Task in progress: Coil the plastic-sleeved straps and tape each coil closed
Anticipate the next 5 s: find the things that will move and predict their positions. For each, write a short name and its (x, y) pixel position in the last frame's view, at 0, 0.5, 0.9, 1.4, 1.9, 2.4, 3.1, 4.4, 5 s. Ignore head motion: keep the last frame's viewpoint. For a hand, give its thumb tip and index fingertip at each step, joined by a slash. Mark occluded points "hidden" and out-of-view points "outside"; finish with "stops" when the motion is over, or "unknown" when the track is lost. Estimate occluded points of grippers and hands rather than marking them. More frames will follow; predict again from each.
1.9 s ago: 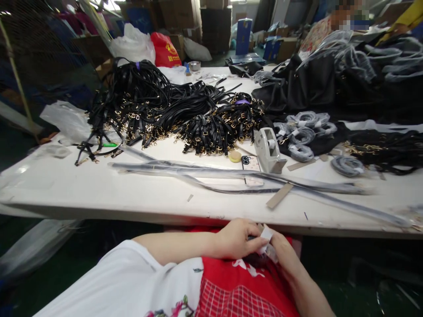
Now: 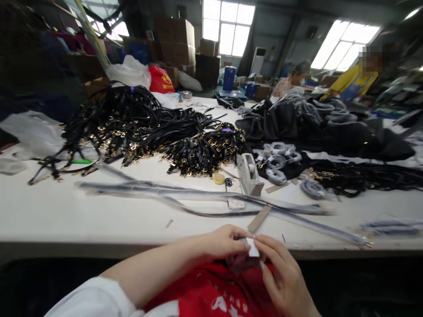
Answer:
coiled plastic-sleeved strap: (245, 257) (245, 251) (244, 257) (238, 248) (244, 234) (243, 236) (241, 218) (248, 220) (244, 220)
white paper strip: (252, 247) (243, 249) (241, 256) (237, 247) (243, 234) (243, 235) (241, 218) (247, 219) (241, 221)
left hand: (250, 255)/(259, 253) (239, 255)/(253, 251) (232, 263)/(250, 257) (230, 253)/(247, 247) (240, 241)/(250, 231) (240, 244)/(250, 234) (240, 224)/(245, 210) (244, 231)/(252, 209) (240, 230)/(248, 215)
right hand: (267, 262)/(257, 244) (322, 188)/(317, 190) (259, 180)/(257, 183) (260, 191)/(260, 199) unknown

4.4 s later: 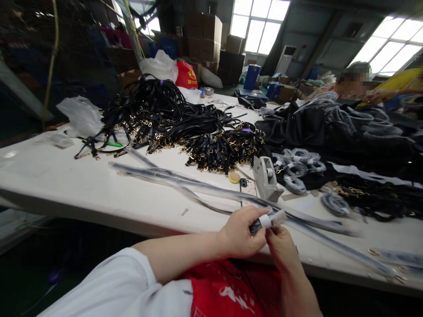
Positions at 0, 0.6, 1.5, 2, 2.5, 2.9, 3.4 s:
coiled plastic-sleeved strap: (266, 223) (262, 223) (262, 246) (266, 240) (267, 242) (264, 238) (275, 236)
white paper strip: (265, 222) (258, 223) (259, 245) (261, 240) (261, 239) (260, 236) (282, 226)
left hand: (261, 233)/(271, 213) (257, 231)/(266, 218) (258, 233)/(269, 233) (261, 212)/(264, 213) (263, 230)/(264, 234) (260, 234)/(264, 237) (243, 226)/(247, 219)
right hand: (260, 224)/(259, 238) (281, 231)/(280, 230) (266, 251)/(266, 223) (265, 247)/(268, 224) (264, 248)/(268, 224) (262, 246)/(263, 224) (285, 223)/(280, 224)

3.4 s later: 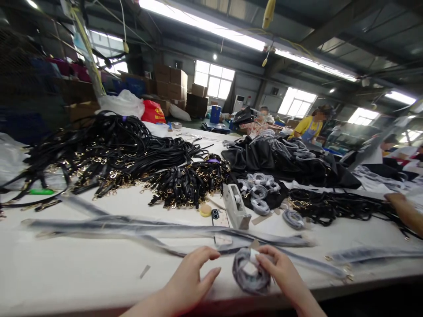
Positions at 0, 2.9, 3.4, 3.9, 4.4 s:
coiled plastic-sleeved strap: (251, 270) (255, 188) hidden hidden hidden
coiled plastic-sleeved strap: (293, 218) (293, 218) (293, 218) (297, 209) (301, 200)
black fabric holding coiled straps: (261, 193) (261, 193) (258, 182) (260, 191) (260, 201)
right hand: (256, 252)/(253, 255) (249, 199)/(251, 198) (258, 196)/(259, 200) (273, 208)/(275, 211) (294, 204)/(301, 204)

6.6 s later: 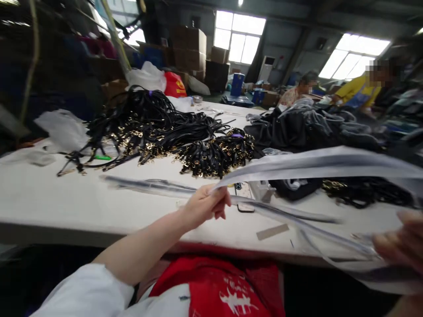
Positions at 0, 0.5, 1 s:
long plastic-sleeved black strap: (327, 162) outside (334, 284)
left hand: (228, 185)/(228, 204) outside (281, 266)/(271, 285)

